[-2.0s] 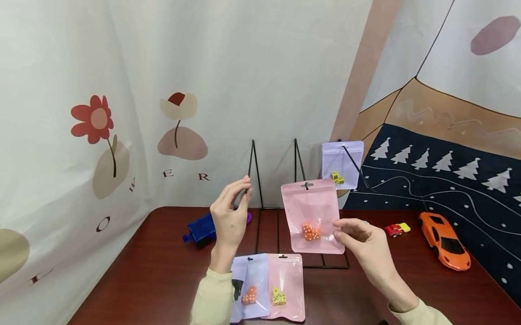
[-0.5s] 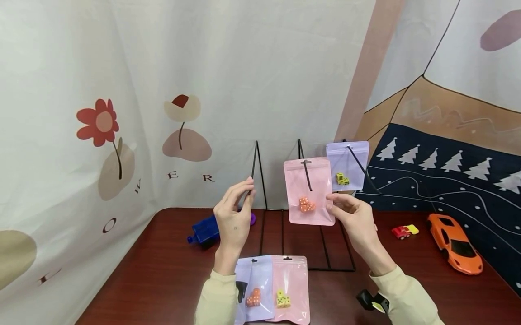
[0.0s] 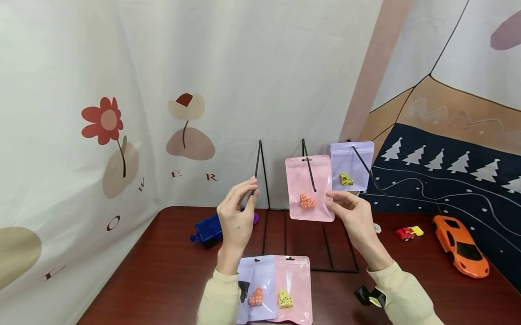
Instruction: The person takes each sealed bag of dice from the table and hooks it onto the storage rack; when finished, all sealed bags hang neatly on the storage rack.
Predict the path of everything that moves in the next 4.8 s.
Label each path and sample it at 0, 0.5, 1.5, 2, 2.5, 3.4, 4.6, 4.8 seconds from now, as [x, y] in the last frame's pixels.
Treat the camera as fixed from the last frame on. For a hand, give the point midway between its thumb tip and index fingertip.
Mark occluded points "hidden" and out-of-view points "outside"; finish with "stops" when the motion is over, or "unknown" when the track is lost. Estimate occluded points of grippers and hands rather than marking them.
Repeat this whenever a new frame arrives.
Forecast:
pink bag with orange dice: [309, 188] [309, 183] [305, 174] [304, 170] [303, 168] [302, 162] stops
right hand: [320, 199] [318, 194] [314, 183] [312, 179] [312, 179] [321, 176] [309, 230] [309, 245]

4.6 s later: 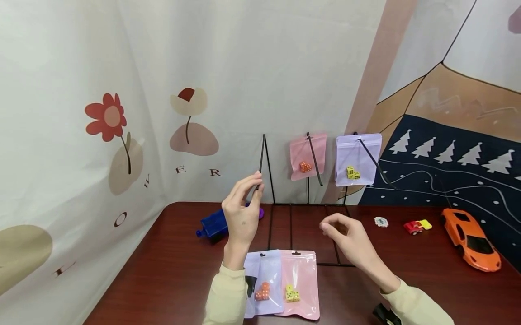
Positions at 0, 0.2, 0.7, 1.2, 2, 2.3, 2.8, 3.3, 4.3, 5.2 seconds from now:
pink bag with yellow dice: [299, 284] [299, 284] [299, 284] [299, 284] [298, 284] [305, 272] [309, 260] [311, 247] [318, 231] [322, 216]
right hand: [315, 226] [314, 241] [314, 274] [311, 290] [308, 294] [313, 281] [318, 269] [321, 259] [332, 247] [334, 233]

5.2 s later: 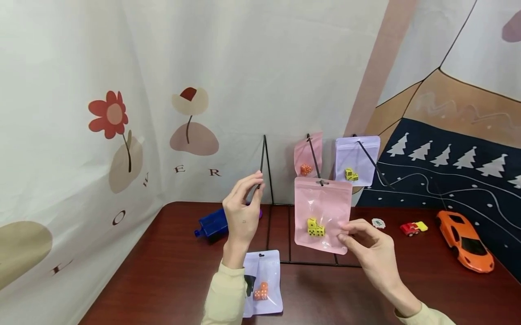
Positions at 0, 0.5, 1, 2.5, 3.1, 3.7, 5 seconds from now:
pink bag with yellow dice: [322, 215] [319, 209] [318, 201] [312, 178] [310, 169] [311, 165] [311, 163]
right hand: [333, 232] [330, 225] [327, 216] [320, 189] [318, 182] [319, 179] [281, 244]

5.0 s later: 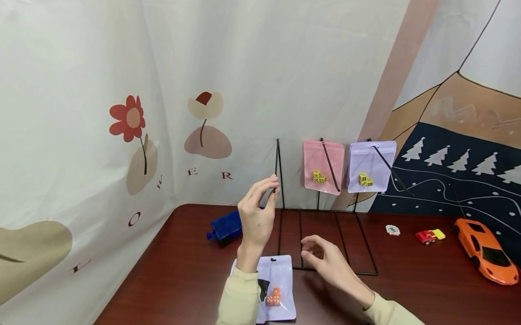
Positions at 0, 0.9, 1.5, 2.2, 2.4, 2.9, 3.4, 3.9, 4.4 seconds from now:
purple bag with yellow dice: [262, 276] [262, 276] [262, 276] [262, 276] [262, 276] [262, 276] [262, 276] [274, 294] [280, 292]
left hand: [273, 187] [272, 187] [271, 188] [249, 208] [240, 226] [228, 257] [224, 285] [222, 295] [223, 289]
right hand: [294, 249] [323, 239] [395, 198] [398, 190] [398, 189] [396, 192] stops

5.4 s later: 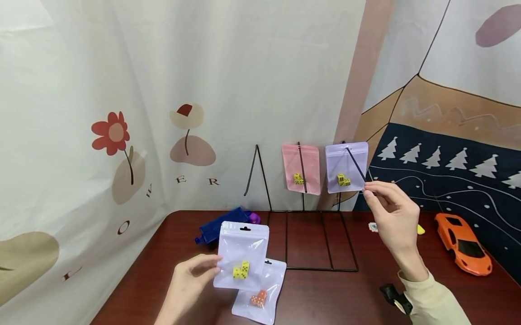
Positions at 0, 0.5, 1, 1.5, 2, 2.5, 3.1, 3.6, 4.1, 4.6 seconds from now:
purple bag with yellow dice: [241, 256] [239, 235] [246, 223] [245, 220] [245, 216] [248, 212] [247, 197] [253, 186] [253, 180] [257, 175]
left hand: [213, 265] [210, 246] [217, 236] [217, 233] [219, 230] [223, 224] [225, 209] [231, 197] [234, 190] [237, 185]

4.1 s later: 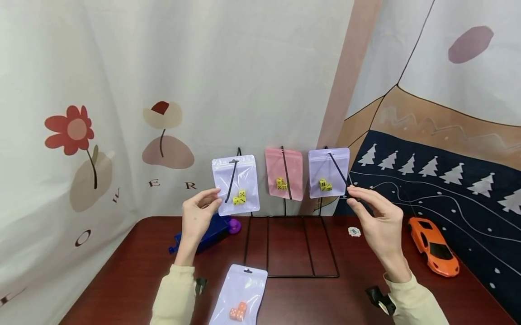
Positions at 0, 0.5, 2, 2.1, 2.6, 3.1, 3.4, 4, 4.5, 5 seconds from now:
purple bag with yellow dice: [236, 185] [240, 179] [242, 172] stops
purple bag with orange dice: [239, 297] [239, 297] [239, 297] [239, 297] [239, 297] [239, 297] [241, 301] [243, 301] [245, 298] [245, 280]
left hand: [214, 195] [218, 189] [219, 236] [219, 246] [216, 281] [210, 306] [212, 310] [216, 307] [219, 306] [220, 290]

